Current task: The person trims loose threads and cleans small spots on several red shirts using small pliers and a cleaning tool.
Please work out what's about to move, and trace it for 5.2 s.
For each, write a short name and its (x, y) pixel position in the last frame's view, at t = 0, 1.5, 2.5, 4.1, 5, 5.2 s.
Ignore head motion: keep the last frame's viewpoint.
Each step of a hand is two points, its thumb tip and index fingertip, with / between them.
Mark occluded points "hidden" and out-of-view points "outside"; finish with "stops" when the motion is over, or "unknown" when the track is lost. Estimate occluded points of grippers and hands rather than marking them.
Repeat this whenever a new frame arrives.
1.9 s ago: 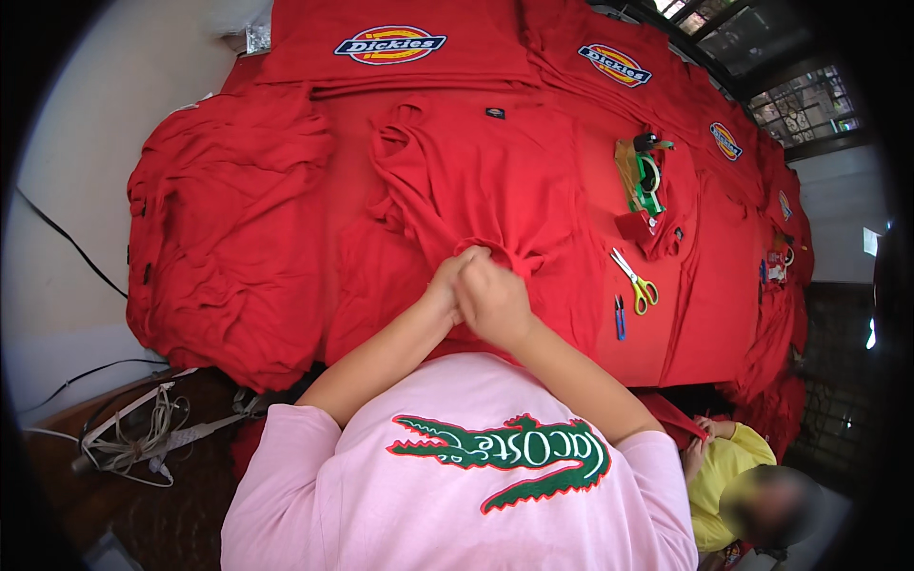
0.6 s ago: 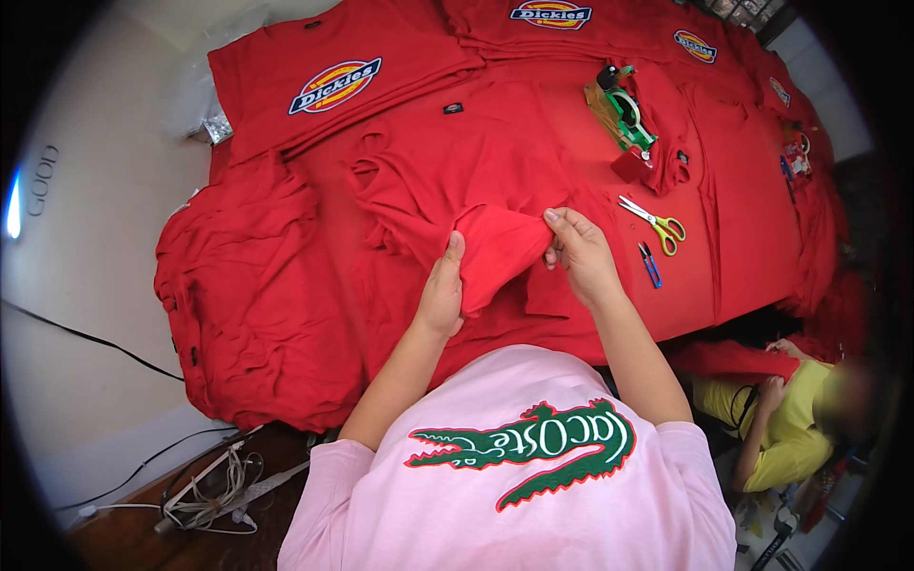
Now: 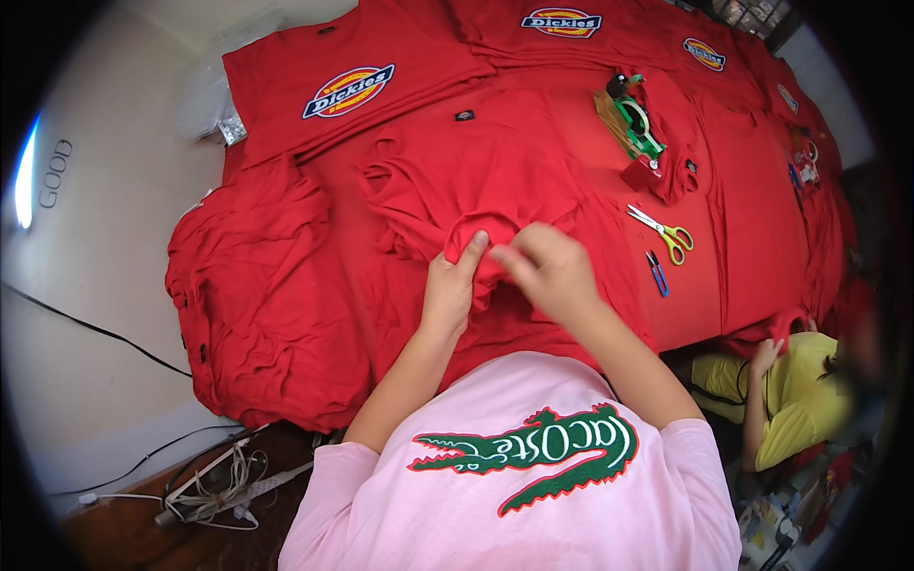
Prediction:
red T-shirt: (464, 211) (468, 205) (460, 217) (455, 242) (466, 216) (470, 219)
left hand: (484, 233)/(492, 247) (471, 249)/(483, 257) (385, 215)/(454, 209) (475, 246)/(475, 210) unknown
right hand: (499, 257)/(518, 258) (461, 263)/(475, 262) (502, 197)/(489, 203) (510, 245)/(517, 264) (524, 298)/(522, 267) (529, 286)/(527, 264)

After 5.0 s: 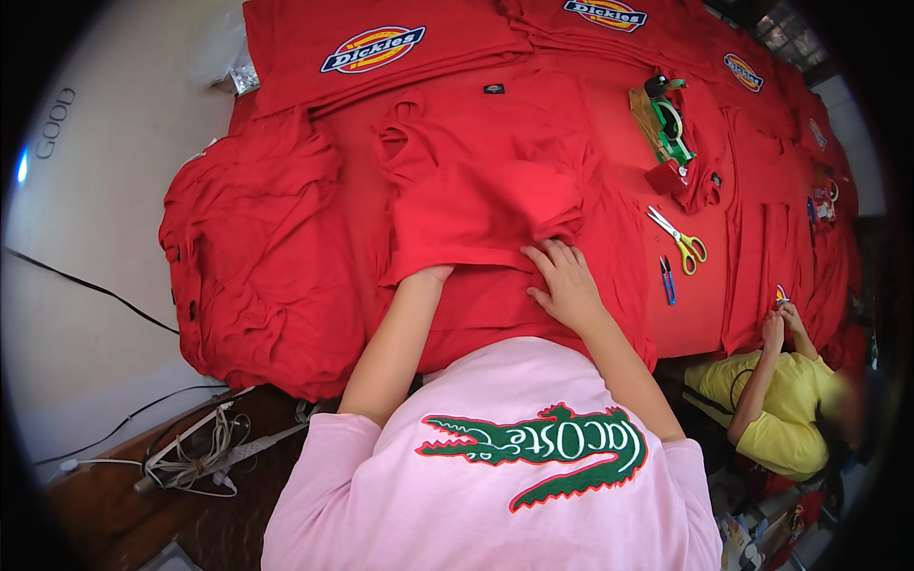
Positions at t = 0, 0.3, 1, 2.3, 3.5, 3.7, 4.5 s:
red T-shirt: (483, 193) (486, 196) (585, 452) (484, 193) (486, 205) (487, 207) (497, 225)

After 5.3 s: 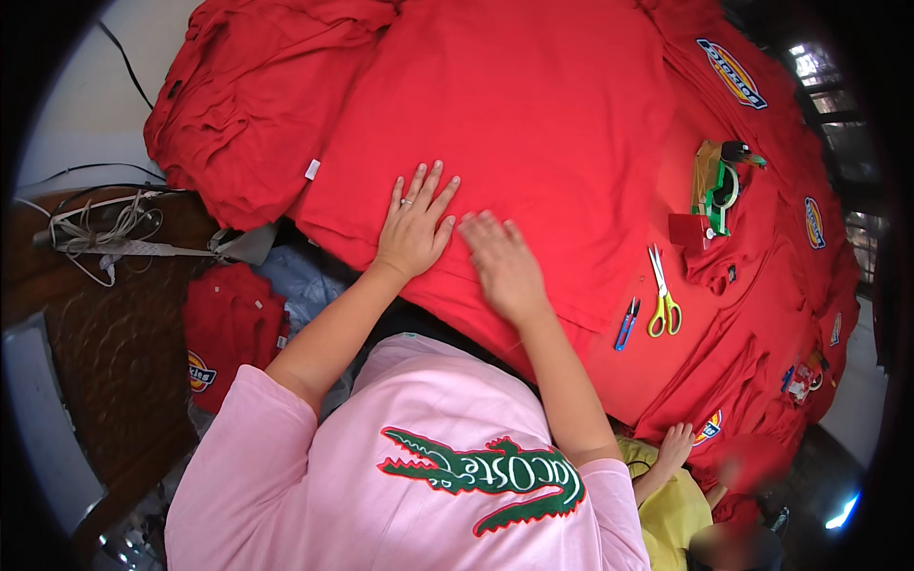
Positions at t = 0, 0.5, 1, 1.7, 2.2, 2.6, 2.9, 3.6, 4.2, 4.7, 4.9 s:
green-headed cleaning brush: hidden hidden hidden (529, 205) (500, 223) (480, 232) (487, 230) (534, 201) (534, 183) (535, 186) (507, 221)
left hand: (453, 221)/(454, 177) (462, 239)/(451, 174) stops
right hand: (482, 254)/(475, 222) (529, 204)/(540, 189) (756, 162)/(761, 156) (542, 223)/(544, 205) (516, 255)/(506, 230) (520, 250)/(508, 222) (516, 255)/(498, 232) (551, 243)/(539, 209) (543, 226)/(528, 191) (547, 222)/(534, 193) (537, 246)/(525, 227)

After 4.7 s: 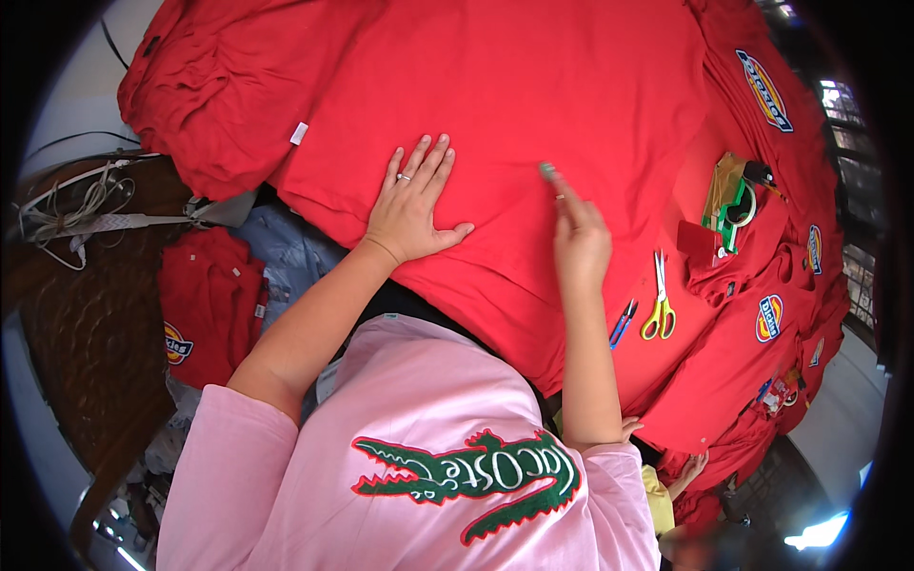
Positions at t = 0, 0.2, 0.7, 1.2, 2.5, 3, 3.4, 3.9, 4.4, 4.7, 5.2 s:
red T-shirt: (507, 140) (507, 140) (507, 140) (507, 140) (564, 172) (538, 157) (537, 145) (532, 114) (550, 148) (544, 153) (534, 155)
green-headed cleaning brush: (557, 183) (518, 215) (511, 217) (658, 325) (639, 342) stops
right hand: (555, 212)/(545, 181) (541, 237)/(531, 215) (526, 242)/(523, 213) (645, 338)/(658, 314) (710, 297)/(713, 287) (604, 266)/(588, 239) (606, 235)/(604, 219) (486, 207)/(509, 241) (627, 223)/(618, 237) (651, 292)/(657, 281) (746, 439)/(727, 441)

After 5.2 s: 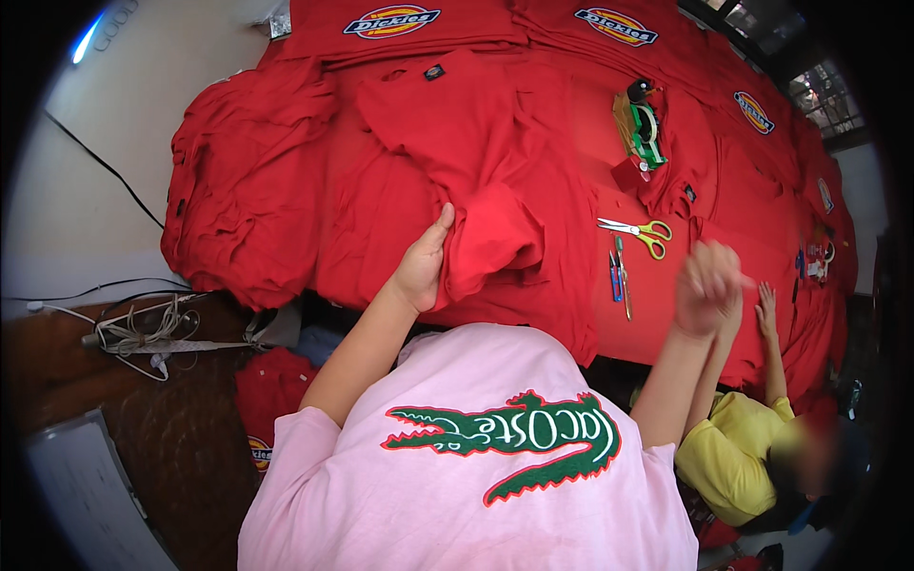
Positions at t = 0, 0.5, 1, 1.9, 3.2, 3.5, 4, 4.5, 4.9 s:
red T-shirt: (464, 186) (463, 184) (451, 175) (469, 172) (483, 176) (489, 183) (479, 187) (467, 181) (457, 177)
left hand: (446, 204)/(492, 214) (434, 200)/(480, 199) (426, 202)/(439, 206) (466, 210)/(484, 222) (491, 249)/(506, 222) (380, 213)/(389, 202) (346, 176)/(398, 167) (314, 180)/(384, 173) (352, 195)/(383, 193)
right hand: (735, 264)/(718, 277) (562, 220)/(536, 220) (496, 210)/(493, 223) (447, 241)/(459, 241) (540, 218)/(523, 209) (619, 198)/(600, 192) (620, 199)/(597, 188) (603, 195)/(581, 184) (596, 215)/(618, 201)

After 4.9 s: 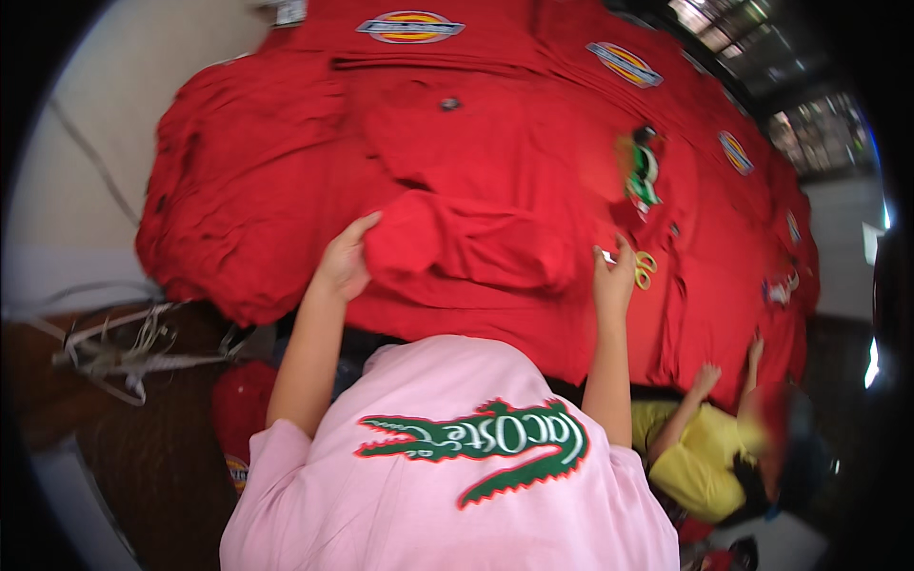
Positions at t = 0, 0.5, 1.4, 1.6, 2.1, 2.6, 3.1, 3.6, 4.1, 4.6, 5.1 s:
red T-shirt: (464, 200) (479, 206) (488, 193) (485, 195) (468, 208) (475, 187) (469, 235) (451, 227) (452, 274) (622, 74) (528, 234)
blue thread snips: (615, 310) (616, 309) (525, 287) (529, 287) (607, 296) stops
left hand: (370, 212)/(398, 211) (379, 259)/(389, 253) (485, 274)/(492, 272) (484, 274)/(489, 273) (340, 268)/(345, 262) (474, 269)/(475, 216) (405, 167)/(451, 162) (393, 244)/(404, 226) (310, 250)/(331, 213) (270, 126)/(260, 75) unknown
right hand: (596, 251)/(616, 239) (614, 323)/(625, 314) (518, 292)/(520, 287) (521, 290)/(521, 287) (597, 292)/(606, 294) (529, 248)/(527, 232) (534, 251)/(561, 207) (583, 235)/(528, 192) (631, 306)/(617, 240) (822, 215)/(813, 192) (834, 273)/(834, 255)

